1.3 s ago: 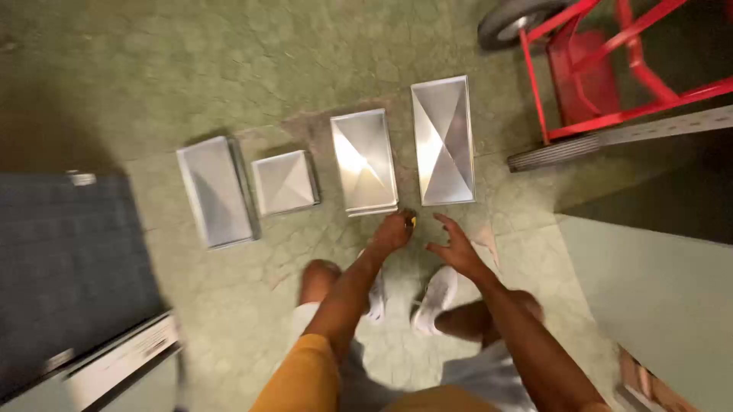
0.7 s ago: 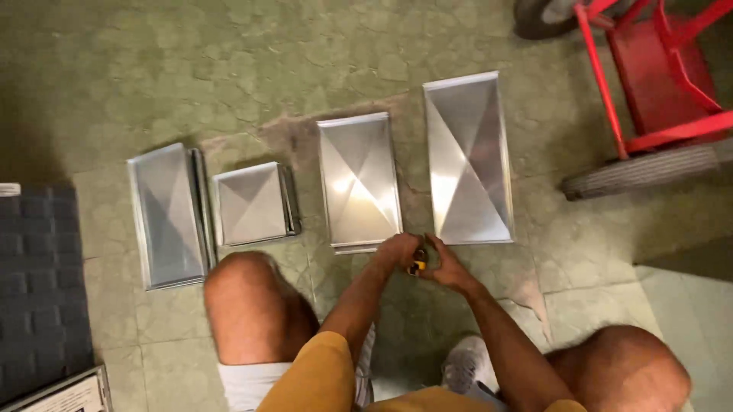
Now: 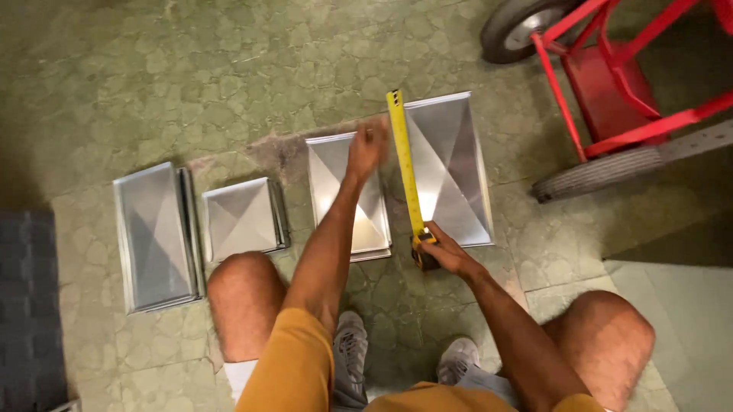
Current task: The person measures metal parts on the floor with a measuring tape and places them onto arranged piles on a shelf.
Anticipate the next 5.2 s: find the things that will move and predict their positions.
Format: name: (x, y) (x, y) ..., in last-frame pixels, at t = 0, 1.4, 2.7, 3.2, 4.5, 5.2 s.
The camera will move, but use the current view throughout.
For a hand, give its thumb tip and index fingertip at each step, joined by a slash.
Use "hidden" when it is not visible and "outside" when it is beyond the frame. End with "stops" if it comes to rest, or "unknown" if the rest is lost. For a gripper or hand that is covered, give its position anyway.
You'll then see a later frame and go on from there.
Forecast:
yellow tape measure: (425, 245) (423, 267) (425, 258) (419, 263) (416, 257) (416, 257)
large rectangular sheet-metal cap: (448, 173) (448, 173) (448, 173) (448, 173) (448, 173) (448, 149)
left hand: (388, 123)/(380, 134) (410, 173)/(407, 172) (412, 172)/(409, 172) (412, 190)/(409, 186) (408, 215)/(410, 214) (418, 158)/(407, 168)
right hand: (414, 244)/(413, 227) (409, 276)/(425, 269) (410, 265)/(425, 258) (408, 281)/(422, 262) (458, 235)/(462, 216) (486, 172)/(485, 181)

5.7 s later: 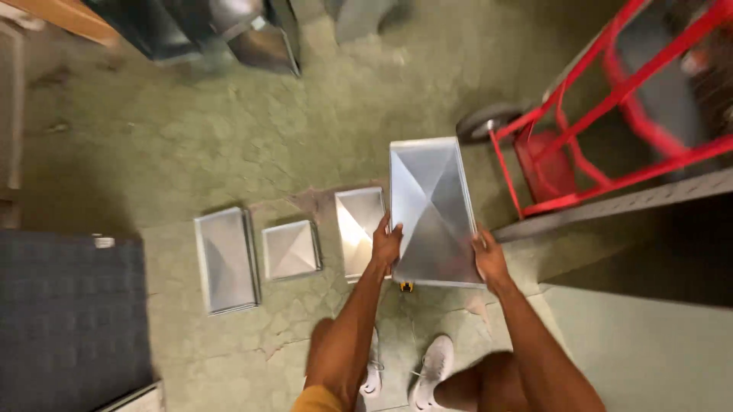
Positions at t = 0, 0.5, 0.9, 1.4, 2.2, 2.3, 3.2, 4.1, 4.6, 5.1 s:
large rectangular sheet-metal cap: (433, 211) (383, 227) (147, 251) outside outside outside outside outside outside outside
left hand: (400, 222)/(389, 209) (313, 276)/(302, 241) (28, 334)/(23, 285) outside outside outside outside outside outside outside
right hand: (472, 237)/(471, 227) (457, 273)/(469, 238) (188, 302)/(228, 239) outside outside outside outside outside outside outside

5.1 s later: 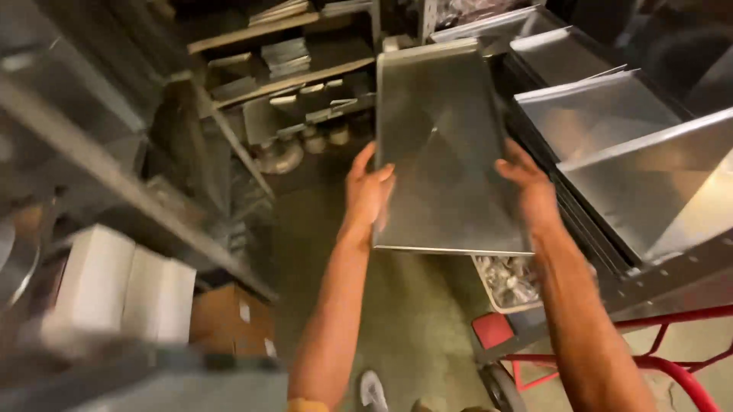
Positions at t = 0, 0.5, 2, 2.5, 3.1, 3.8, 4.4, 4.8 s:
large rectangular sheet-metal cap: (442, 147) (542, 142) (710, 253) (724, 248) (726, 251) (729, 232) (627, 256) hidden
left hand: (393, 167)/(373, 143) (484, 128)/(475, 104) (646, 166)/(662, 151) (639, 179)/(662, 158) (636, 182)/(662, 163) (596, 172)/(617, 154) (442, 306)/(447, 308) (436, 392)/(440, 398)
right hand: (499, 163)/(509, 142) (573, 139)/(606, 124) outside (705, 258)/outside (727, 246)/outside (634, 211)/(666, 201) (444, 379)/(461, 382) outside

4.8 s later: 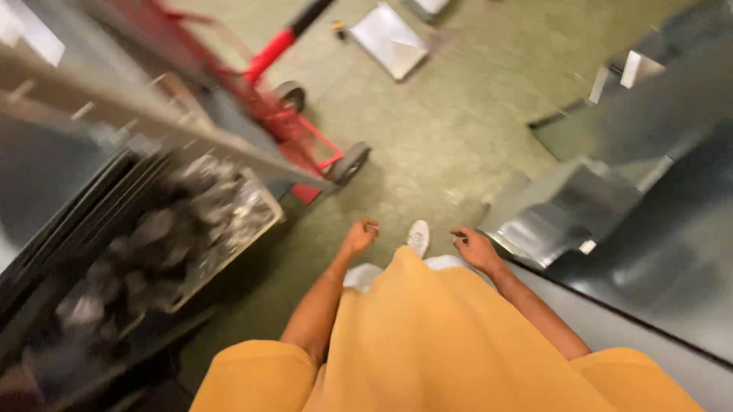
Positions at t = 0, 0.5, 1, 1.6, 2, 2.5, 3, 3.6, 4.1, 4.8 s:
left hand: (376, 230)/(378, 224) (425, 159)/(429, 159) (454, 45)/(459, 48) outside outside outside outside outside outside outside
right hand: (453, 239)/(451, 231) (498, 192)/(498, 187) (518, 42)/(521, 39) (496, 33)/(493, 35) (466, 18)/(467, 20) (425, 43)/(427, 41) (393, 15)/(395, 21) outside outside outside

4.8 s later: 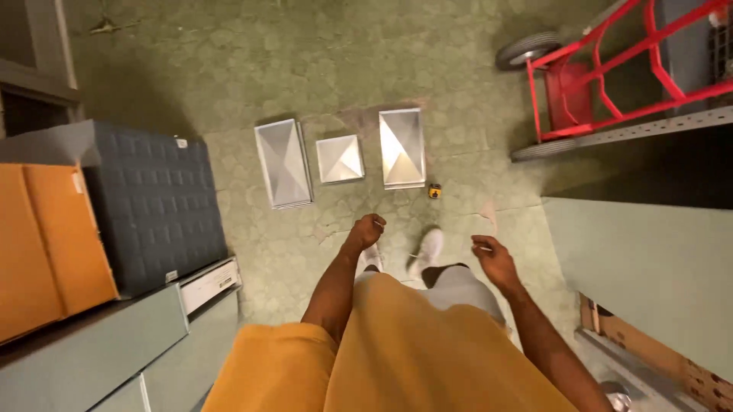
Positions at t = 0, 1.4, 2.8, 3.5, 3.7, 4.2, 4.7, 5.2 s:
yellow tape measure: (434, 191) (436, 194) (414, 201) (419, 208) (419, 208) (418, 199) (419, 199) (443, 186)
left hand: (381, 227)/(386, 225) (435, 190)/(434, 188) (403, 147)/(402, 149) (414, 159)/(411, 159) (413, 156)/(412, 155) (412, 156)/(411, 155) (413, 156)/(412, 155) (443, 177)/(443, 174)
right hand: (473, 248)/(472, 237) (431, 193)/(441, 194) (406, 203)/(414, 196) (409, 212)/(420, 202) (407, 213)/(420, 203) (407, 203)/(419, 196) (408, 203)/(419, 196) (433, 186)/(446, 181)

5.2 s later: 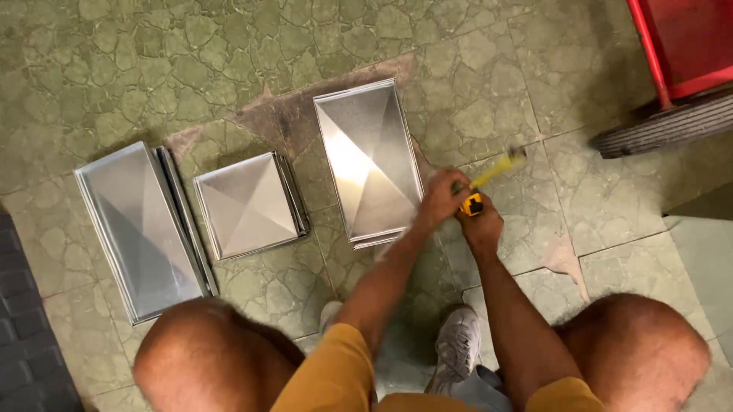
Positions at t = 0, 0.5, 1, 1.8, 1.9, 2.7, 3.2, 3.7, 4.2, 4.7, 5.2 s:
yellow tape measure: (472, 205) (469, 203) (458, 195) (458, 195) (458, 195) (458, 195) hidden hidden hidden hidden hidden
medium rectangular sheet-metal caps: (369, 160) (369, 160) (361, 152) (358, 96) (349, 79) hidden hidden hidden hidden hidden hidden
left hand: (471, 189)/(469, 183) (472, 209)/(463, 186) (330, 184)/(329, 186) (290, 132)/(296, 141) (262, 135)/(271, 142) unknown
right hand: (452, 208)/(475, 193) (462, 211)/(486, 187) (409, 195)/(413, 184) (458, 126)/(451, 105) (477, 136)/(470, 105) unknown

